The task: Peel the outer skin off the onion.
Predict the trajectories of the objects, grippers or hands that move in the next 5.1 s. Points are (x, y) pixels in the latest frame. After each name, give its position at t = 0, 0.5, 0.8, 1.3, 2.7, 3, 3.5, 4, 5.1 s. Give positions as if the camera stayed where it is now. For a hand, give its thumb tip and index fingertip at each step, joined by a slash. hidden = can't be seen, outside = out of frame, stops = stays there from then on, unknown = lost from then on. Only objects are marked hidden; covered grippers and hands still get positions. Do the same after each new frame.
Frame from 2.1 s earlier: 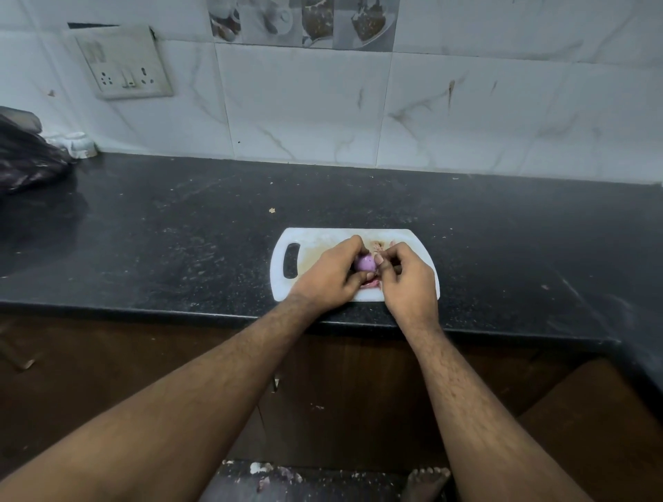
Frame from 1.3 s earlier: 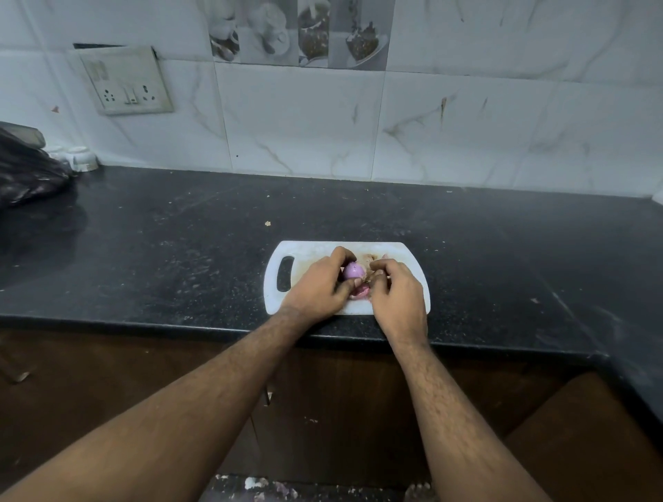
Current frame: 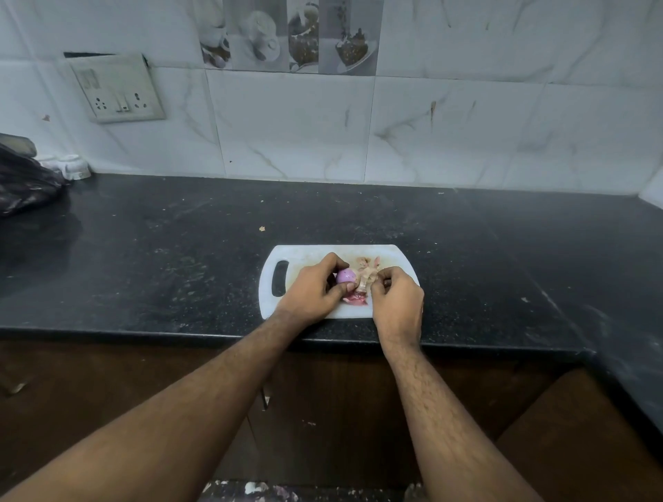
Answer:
left hand: (351, 283)/(346, 271) (349, 286)/(346, 259) (356, 290)/(358, 270) (352, 287)/(352, 266) (353, 287)/(351, 270) (355, 287)/(351, 271) (354, 286)/(350, 271) (354, 287)/(350, 273) (350, 277)/(354, 255)
right hand: (382, 278)/(383, 271) (366, 278)/(363, 273) (384, 278)/(373, 267) (364, 278)/(364, 272) (362, 279)/(361, 274) (364, 279)/(364, 273) (362, 276)/(364, 276) (367, 276)/(366, 276) (378, 278)/(379, 273)

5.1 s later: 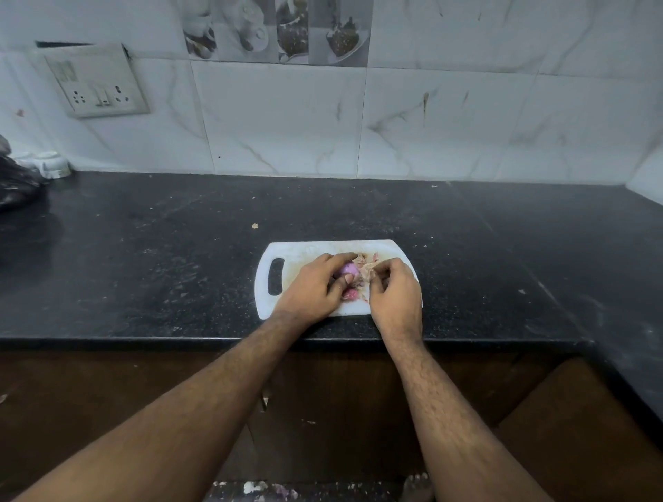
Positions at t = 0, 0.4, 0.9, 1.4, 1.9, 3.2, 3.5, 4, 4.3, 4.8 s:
left hand: (348, 273)/(352, 251) (355, 281)/(346, 270) (358, 286)/(342, 276) (358, 286)/(343, 275) (357, 286)/(342, 275) (357, 291)/(340, 279) (358, 290)/(341, 278) (357, 288)/(351, 268) (356, 289)/(348, 272) (354, 287)/(346, 262)
right hand: (377, 274)/(378, 269) (362, 273)/(359, 273) (363, 271)/(361, 274) (375, 268)/(369, 270) (364, 275)/(361, 273) (361, 274)/(361, 274) (365, 277)/(365, 276) (362, 276)/(363, 268) (359, 277)/(362, 270) (379, 267)/(375, 283)

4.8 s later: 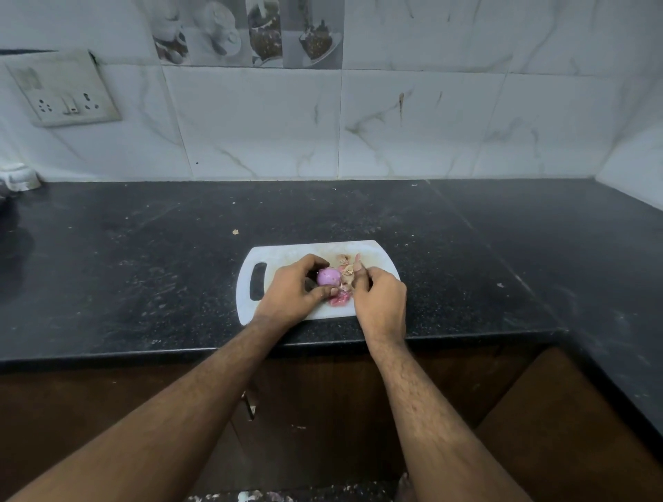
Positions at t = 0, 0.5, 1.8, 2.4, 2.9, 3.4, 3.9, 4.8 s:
right hand: (361, 268)/(357, 284) (346, 274)/(343, 269) (343, 275)/(346, 272) (345, 269)/(346, 269) (344, 276)/(345, 281) (360, 260)/(354, 272) (357, 273)/(357, 273) (344, 271)/(344, 273)

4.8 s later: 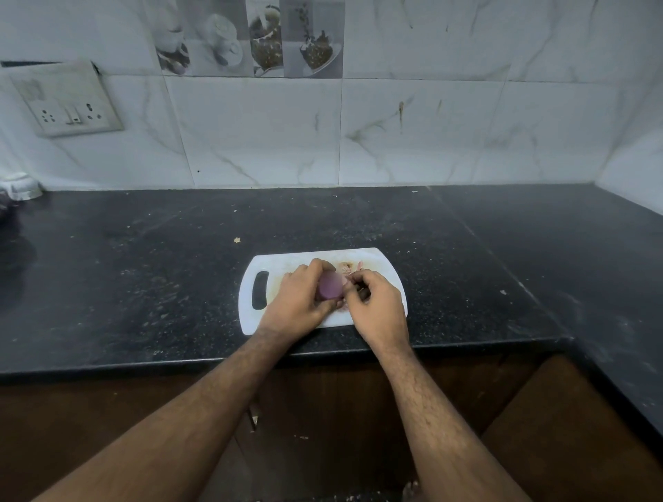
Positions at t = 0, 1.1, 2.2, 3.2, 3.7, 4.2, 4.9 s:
right hand: (346, 280)/(347, 282) (363, 274)/(362, 260) (364, 287)/(356, 272) (347, 279)/(347, 279) (350, 282)/(349, 284) (346, 287)/(347, 280) (345, 289)/(346, 281)

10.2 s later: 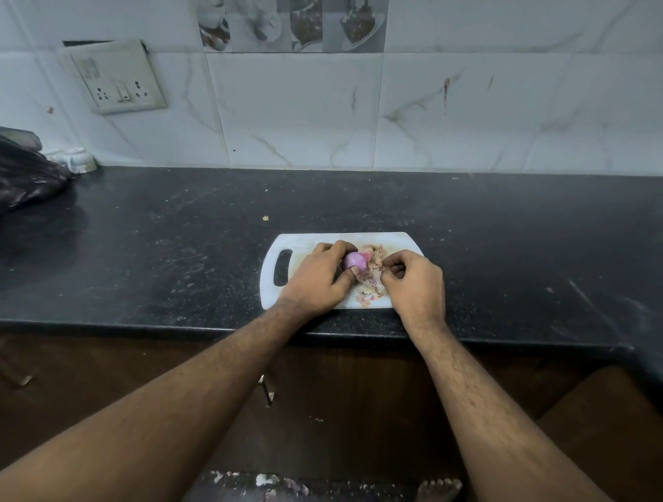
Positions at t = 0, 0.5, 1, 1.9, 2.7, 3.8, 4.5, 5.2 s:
right hand: (385, 271)/(385, 263) (360, 271)/(363, 244) (372, 268)/(371, 265) (364, 268)/(365, 263) (367, 262)/(358, 258) (376, 257)/(370, 259) (364, 259)/(360, 256) (400, 260)/(386, 245)

